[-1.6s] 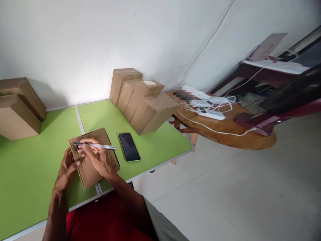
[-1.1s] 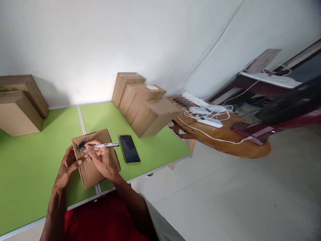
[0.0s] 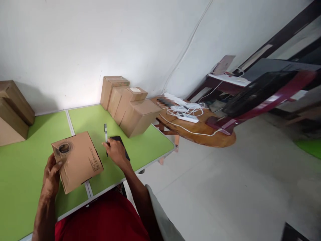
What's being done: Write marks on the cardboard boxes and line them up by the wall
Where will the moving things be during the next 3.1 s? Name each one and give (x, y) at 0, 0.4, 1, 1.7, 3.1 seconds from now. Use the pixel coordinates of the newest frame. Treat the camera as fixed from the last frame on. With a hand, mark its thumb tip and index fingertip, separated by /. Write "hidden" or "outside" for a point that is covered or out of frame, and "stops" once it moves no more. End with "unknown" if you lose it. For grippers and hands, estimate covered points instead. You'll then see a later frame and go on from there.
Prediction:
flat cardboard box with black print: (78, 161) (79, 159) (83, 159) (74, 167) (82, 161)
marker pen: (106, 136) (100, 145) (102, 150) stops
smartphone: (120, 145) (120, 145) (118, 146) (91, 148) (119, 143)
left hand: (63, 160)/(62, 150) (66, 157)/(60, 149) (72, 160)/(67, 151) (70, 163)/(66, 152) (69, 159)/(65, 151)
right hand: (104, 142)/(105, 146) (101, 151)/(103, 152) (115, 158)/(123, 152) (92, 160)/(85, 155) (114, 142)/(116, 146)

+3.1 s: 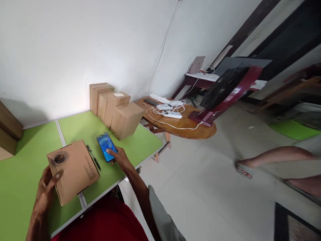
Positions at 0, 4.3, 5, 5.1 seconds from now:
flat cardboard box with black print: (74, 171) (138, 130) stops
large plain cardboard box: (7, 145) (41, 164) (54, 140) (55, 141)
right hand: (104, 148)/(107, 151) (59, 181)/(60, 164) (94, 142)/(75, 153) (96, 141)/(74, 152)

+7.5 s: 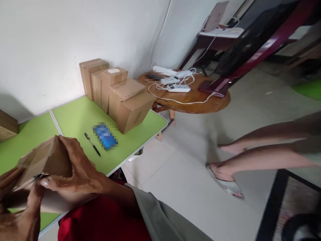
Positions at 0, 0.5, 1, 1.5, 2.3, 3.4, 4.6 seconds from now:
marker pen: (92, 144) (92, 144) (90, 139) (102, 128) (91, 150) (79, 134) (81, 144)
large plain cardboard box: (45, 175) (42, 183) (55, 177) (66, 172) (69, 173) (66, 173) (57, 174)
right hand: (40, 189)/(54, 135) (29, 211)/(40, 147) (83, 146)/(87, 142) (89, 133)/(90, 136) (68, 153)/(67, 153) (81, 141)/(84, 143) (60, 186)/(68, 145)

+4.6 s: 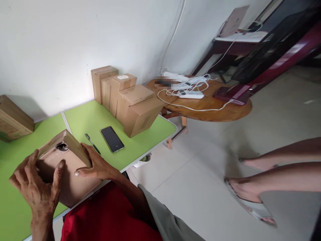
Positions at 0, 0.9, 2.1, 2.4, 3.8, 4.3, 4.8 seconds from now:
smartphone: (112, 139) (112, 139) (108, 140) (99, 142) (110, 137) (105, 135) hidden
large plain cardboard box: (68, 167) (55, 169) (66, 175) (69, 176) hidden hidden (105, 146)
left hand: (63, 164)/(38, 148) (48, 174)/(38, 167) unknown
right hand: (70, 179)/(78, 143) (71, 175)/(79, 139) (106, 143)/(108, 142) (105, 149)/(97, 144) (107, 134)/(110, 137) (107, 137)/(109, 135) (135, 148)/(124, 138)

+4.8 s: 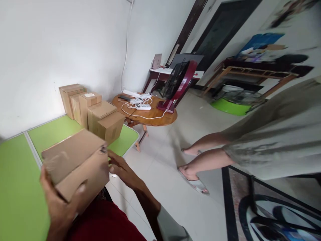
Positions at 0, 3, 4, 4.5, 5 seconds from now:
large plain cardboard box: (78, 167) (129, 138) stops
cardboard box with green print: hidden outside outside (12, 195) (18, 198)
left hand: (81, 183)/(44, 163) outside outside outside outside
right hand: (105, 165)/(96, 155) outside/(2, 201) (29, 184)/(35, 201) (23, 204)/(44, 195) (20, 228)/(35, 175)

